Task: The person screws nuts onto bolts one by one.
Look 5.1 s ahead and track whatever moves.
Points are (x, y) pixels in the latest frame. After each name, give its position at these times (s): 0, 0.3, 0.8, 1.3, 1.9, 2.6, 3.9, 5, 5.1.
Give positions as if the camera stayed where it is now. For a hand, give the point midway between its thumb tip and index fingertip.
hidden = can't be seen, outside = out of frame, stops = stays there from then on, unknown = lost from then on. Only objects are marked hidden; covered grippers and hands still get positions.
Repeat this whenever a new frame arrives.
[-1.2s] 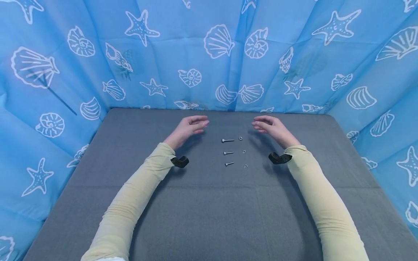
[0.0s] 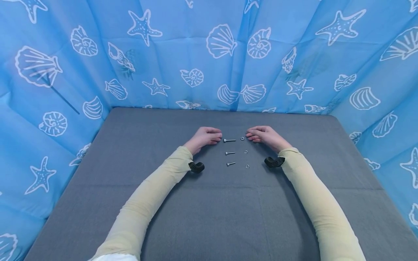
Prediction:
large silver bolt: (230, 141) (230, 141) (230, 141) (230, 140) (230, 141) (230, 141) (226, 130) (227, 133) (227, 133)
large silver hex nut: (242, 138) (242, 138) (242, 138) (243, 139) (243, 139) (242, 138) (241, 130) (234, 132) (233, 133)
left hand: (225, 133) (227, 134) (229, 137) (231, 139) (230, 141) (230, 141) (225, 130) stops
right hand: (253, 131) (252, 132) (248, 137) (247, 138) (247, 139) (247, 139) (244, 130) (238, 133) (237, 133)

